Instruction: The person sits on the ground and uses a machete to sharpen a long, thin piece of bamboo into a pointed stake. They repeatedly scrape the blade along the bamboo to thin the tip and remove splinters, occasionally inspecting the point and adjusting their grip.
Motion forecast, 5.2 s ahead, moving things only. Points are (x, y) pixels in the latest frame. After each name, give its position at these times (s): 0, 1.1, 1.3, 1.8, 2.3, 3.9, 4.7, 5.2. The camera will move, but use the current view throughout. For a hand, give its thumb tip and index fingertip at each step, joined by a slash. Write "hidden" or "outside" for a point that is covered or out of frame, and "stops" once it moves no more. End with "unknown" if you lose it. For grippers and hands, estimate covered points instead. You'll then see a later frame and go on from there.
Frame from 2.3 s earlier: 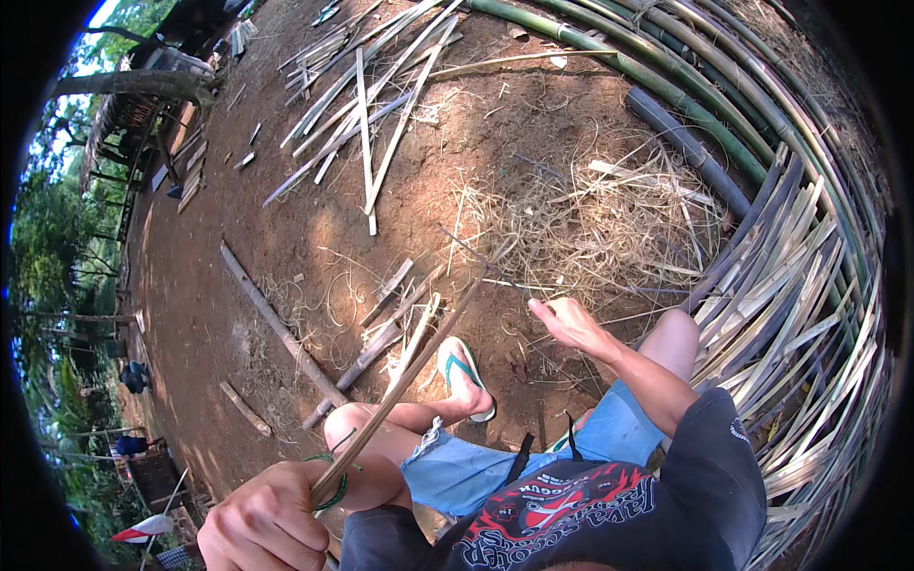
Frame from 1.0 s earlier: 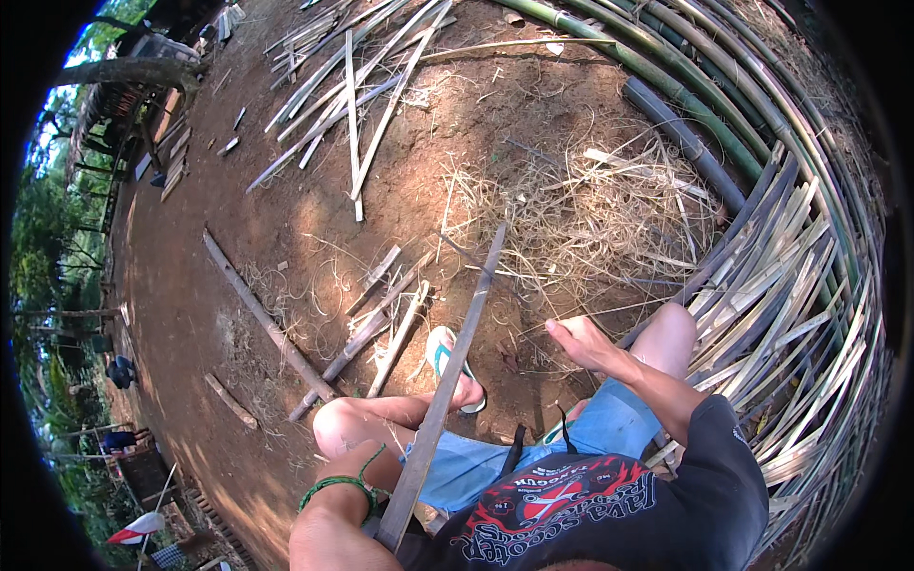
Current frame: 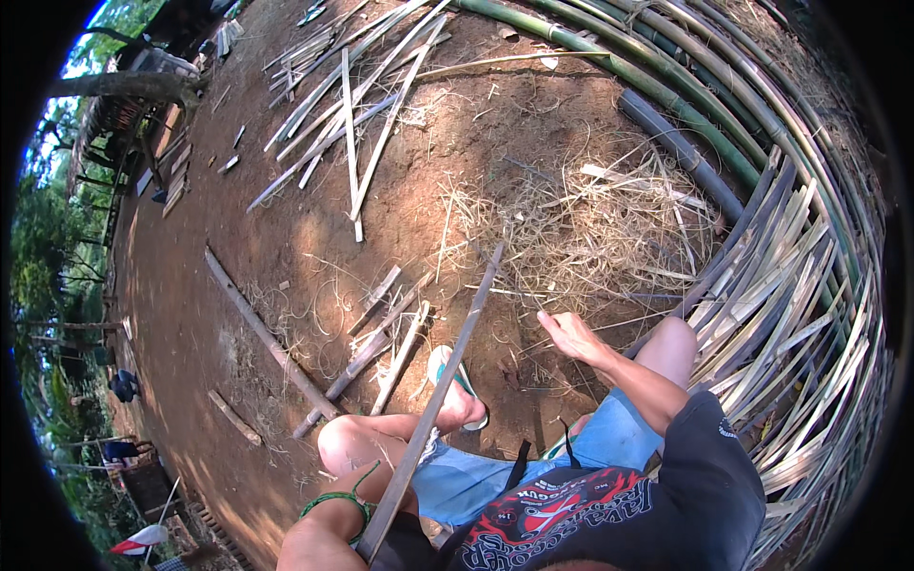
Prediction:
long bamboo strip: (437, 400) (402, 377) (404, 380) (414, 377) (432, 382) (323, 213) (330, 199) (321, 181)
machete: (507, 283) (487, 270) (483, 272) (485, 278) (495, 270) (494, 249) (492, 254) (518, 265)
right hand: (539, 318)/(558, 342) (520, 319)/(530, 341) (512, 314)/(529, 337) (528, 314)/(547, 335) (534, 299)/(551, 320) (514, 296)/(511, 332) (507, 294)/(508, 322) (528, 289)/(531, 318)

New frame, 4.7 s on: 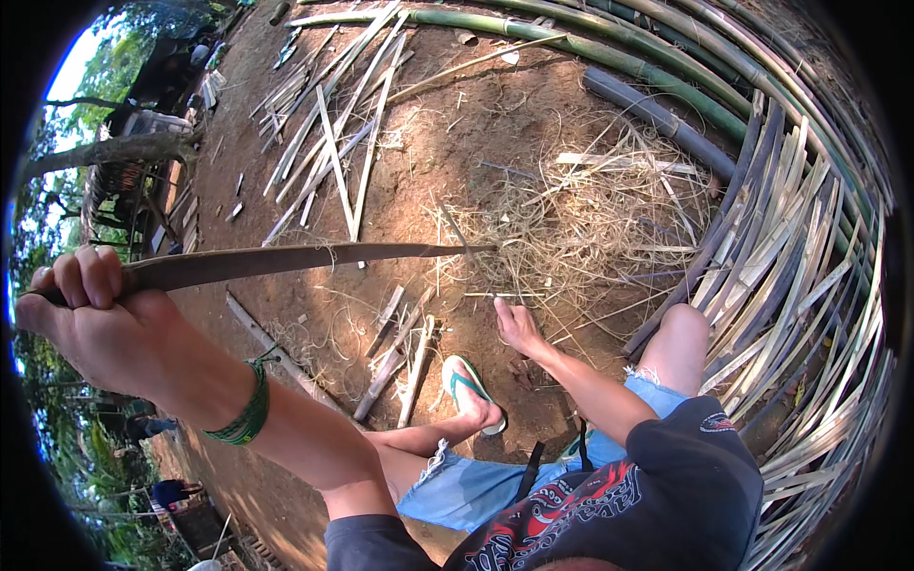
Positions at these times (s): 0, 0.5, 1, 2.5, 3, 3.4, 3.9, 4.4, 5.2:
long bamboo strip: (264, 260) (249, 250) (252, 239) (288, 246) (284, 277) (260, 306) (232, 354) (198, 451) (208, 522)
machete: (477, 263) (509, 269) (509, 271) (495, 282) (487, 291) (510, 276) (406, 233) (371, 248) (381, 309)
left hand: (26, 312)/(54, 281) (28, 276)/(62, 257) (37, 271)/(72, 217) (31, 324)/(72, 279) (42, 374)/(80, 324) (58, 413)/(85, 347) unknown
right hand: (496, 300)/(506, 327) (523, 290)/(531, 319) (518, 289)/(524, 319) (494, 301)/(490, 331) (493, 308)/(497, 334) (514, 294)/(519, 325) (468, 327)/(475, 356) (458, 348)/(462, 383) (450, 412)/(459, 434)

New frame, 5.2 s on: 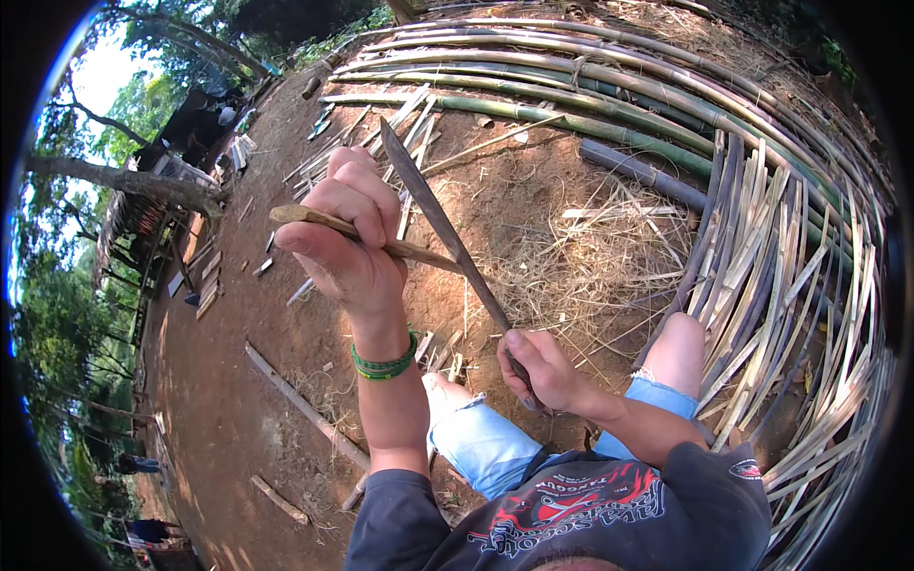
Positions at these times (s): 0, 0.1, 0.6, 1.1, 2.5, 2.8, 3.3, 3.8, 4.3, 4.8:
long bamboo strip: (404, 250) (407, 229) (441, 182) (556, 140) (526, 192) (538, 191) (561, 179) (557, 230) (596, 295) (572, 286)
machete: (464, 260) (483, 268) (512, 200) (577, 121) (564, 195) (515, 292) (551, 247) (632, 119) (659, 100) (591, 245)
left hand: (269, 252)/(365, 238) (276, 198)/(365, 197) (302, 84)/(386, 80) (483, 97)/(475, 72) (537, 300)/(533, 306) (541, 315)/(532, 323) (522, 379)/(506, 385) (493, 432)/(477, 437) (467, 476)/(460, 463) (472, 480)/(464, 456)
right hand: (512, 334)/(514, 374) (515, 325)/(516, 362) (499, 285)/(508, 277) (539, 181)/(550, 193) (598, 250)/(611, 251) (581, 297)/(595, 290) (624, 252)/(641, 247) (675, 173)/(684, 176) (693, 155)/(700, 158) (654, 262)/(664, 261)

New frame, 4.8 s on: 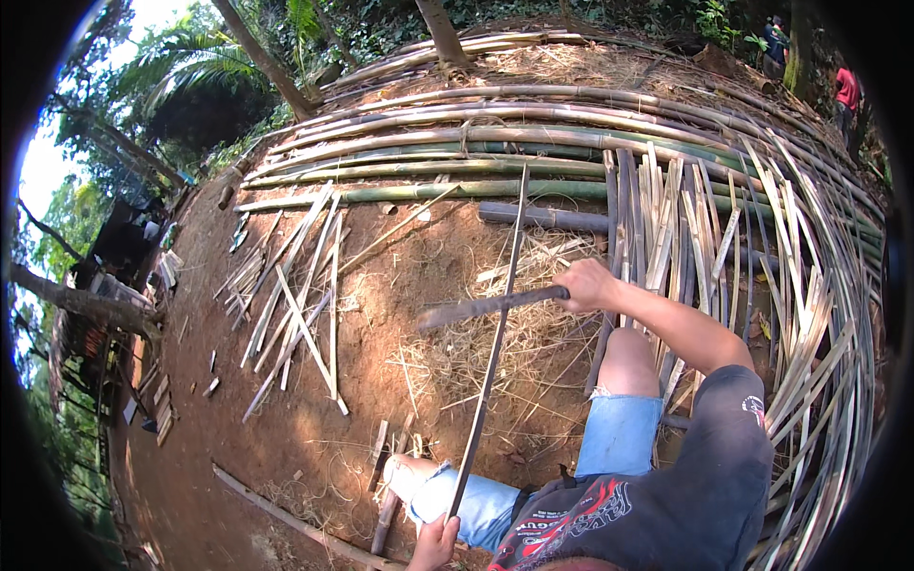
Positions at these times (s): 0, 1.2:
machete: (503, 301) (546, 86)
left hand: (465, 542)/(448, 523) (458, 521)/(465, 544)
right hand: (566, 296)/(575, 292) (549, 149)/(556, 156)

